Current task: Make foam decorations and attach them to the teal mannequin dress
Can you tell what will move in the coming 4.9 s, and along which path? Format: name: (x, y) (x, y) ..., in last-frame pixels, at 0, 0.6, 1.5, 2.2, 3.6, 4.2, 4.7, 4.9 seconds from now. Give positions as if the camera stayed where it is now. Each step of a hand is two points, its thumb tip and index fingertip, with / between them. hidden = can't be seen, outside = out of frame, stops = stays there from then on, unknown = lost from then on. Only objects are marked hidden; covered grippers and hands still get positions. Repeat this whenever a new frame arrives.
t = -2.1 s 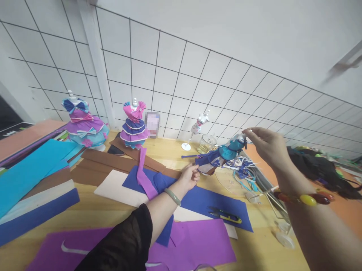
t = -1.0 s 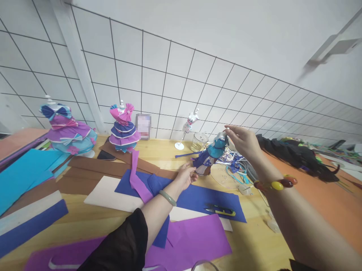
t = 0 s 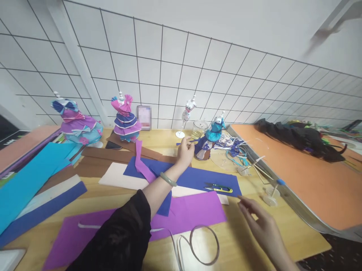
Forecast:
narrow purple foam strip: (141, 166) (141, 166) (150, 175) (152, 179) (169, 155) (169, 161) stops
narrow navy foam strip: (165, 202) (165, 202) (169, 189) (185, 183) (180, 169) stops
left hand: (195, 143)/(193, 137) (180, 174)/(179, 174) (145, 161)/(143, 162) (158, 179)/(151, 184) (168, 161)/(167, 145) (168, 160)/(163, 144) unknown
right hand: (241, 206)/(236, 198) (206, 250)/(201, 239) (174, 184)/(175, 189) (187, 179)/(190, 185) (176, 187)/(179, 171) (182, 182)/(181, 172) (184, 181)/(182, 172) (187, 178)/(182, 179)

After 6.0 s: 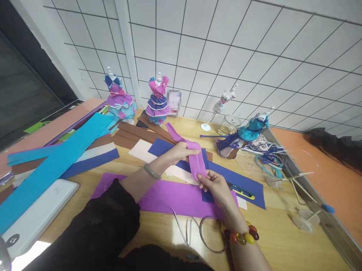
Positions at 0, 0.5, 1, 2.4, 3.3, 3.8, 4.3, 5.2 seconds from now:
narrow purple foam strip: (193, 150) (190, 151) (191, 153) (186, 149) (183, 146) (183, 147) (187, 149) (188, 151)
narrow navy foam strip: (206, 167) (204, 175) (211, 168) (203, 169) (202, 170) (201, 171) (200, 170) (199, 175)
left hand: (200, 151)/(200, 152) (196, 156)/(198, 152) (197, 163)/(199, 158) (204, 173)/(203, 173) (202, 178)/(206, 176) (204, 177)/(207, 174) unknown
right hand: (199, 175)/(199, 178) (209, 177)/(209, 169) (217, 169)/(217, 173) (207, 170)/(207, 175) (207, 170)/(205, 172) (204, 171)/(203, 173) (204, 171)/(203, 172) (206, 171)/(205, 168)

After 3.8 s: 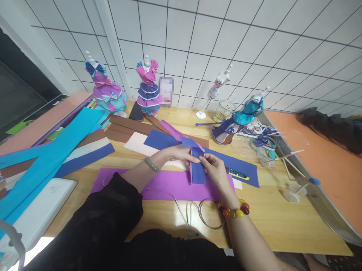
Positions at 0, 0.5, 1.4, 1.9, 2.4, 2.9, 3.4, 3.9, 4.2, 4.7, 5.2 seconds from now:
narrow purple foam strip: (178, 136) (182, 138) (184, 139) (187, 142) (187, 143) (188, 142) (188, 141) (186, 141) (183, 136) (183, 135) (179, 133)
narrow navy foam strip: (197, 158) (196, 157) (195, 162) (198, 167) (198, 169) (197, 170) (198, 168) (197, 167) (197, 152) (194, 150) (193, 149)
right hand: (201, 158)/(200, 160) (200, 158)/(200, 159) (202, 158)/(201, 155) (205, 155)/(206, 157) (207, 155)/(209, 157) (205, 156)/(208, 159) (206, 155)/(208, 158) (206, 154)/(207, 151) (205, 153)/(201, 149) (196, 164)/(193, 158) (195, 166)/(192, 158)

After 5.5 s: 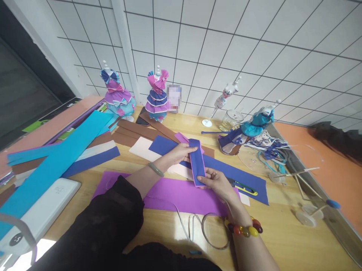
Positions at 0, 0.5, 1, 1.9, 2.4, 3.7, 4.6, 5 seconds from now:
left hand: (198, 148)/(201, 151) (198, 147)/(201, 150) (203, 153)/(203, 155) (202, 151)/(202, 155) (198, 149)/(200, 150) (194, 144)/(195, 145) (201, 148)/(202, 150) (202, 153)/(200, 153)

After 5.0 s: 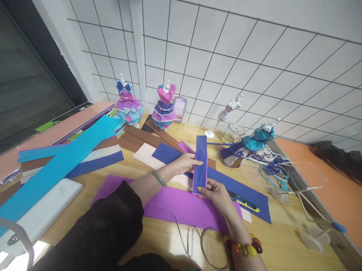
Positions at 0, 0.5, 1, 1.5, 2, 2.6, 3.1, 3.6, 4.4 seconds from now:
narrow navy foam strip: (200, 165) (202, 165) (202, 165) (202, 166) (202, 167) (203, 167) (204, 168) (206, 170) (206, 171)
yellow and black snips: (245, 202) (245, 202) (245, 202) (245, 202) (240, 200) (243, 194) (224, 186) (223, 184) (222, 183)
left hand: (204, 164)/(202, 163) (206, 167)/(205, 166) (207, 168)/(206, 167) (206, 169)/(206, 167) (205, 169)/(207, 166) (206, 171)/(208, 168) (207, 174)/(211, 171) (209, 177)/(212, 174) (211, 178)/(213, 175)
right hand: (199, 188)/(198, 183) (200, 187)/(199, 183) (197, 187)/(198, 184) (251, 200)/(244, 191) (246, 211)/(239, 199) (245, 198)/(238, 193) (222, 177)/(212, 182) (220, 177)/(210, 183) (220, 178)/(209, 182)

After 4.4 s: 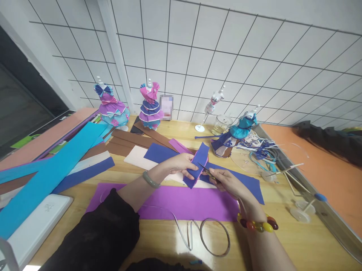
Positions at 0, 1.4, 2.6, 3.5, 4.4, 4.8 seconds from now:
narrow purple foam strip: (178, 146) (179, 146) (180, 147) (181, 147) (204, 155) (204, 155)
narrow navy foam strip: (197, 165) (201, 166) (202, 168) (205, 169) (225, 157) (225, 157)
yellow and black snips: (210, 174) (212, 173) (211, 174) (212, 174) (215, 168) (215, 168)
left hand: (202, 171)/(205, 167) (203, 171)/(206, 170) (204, 174)/(207, 172) (206, 177)/(210, 173) (201, 158)/(200, 155) (201, 158)/(200, 157)
right hand: (211, 169)/(202, 175) (212, 170)/(203, 176) (210, 169)/(213, 183) (210, 170)/(214, 182) (209, 168)/(205, 163) (198, 175)/(200, 179)

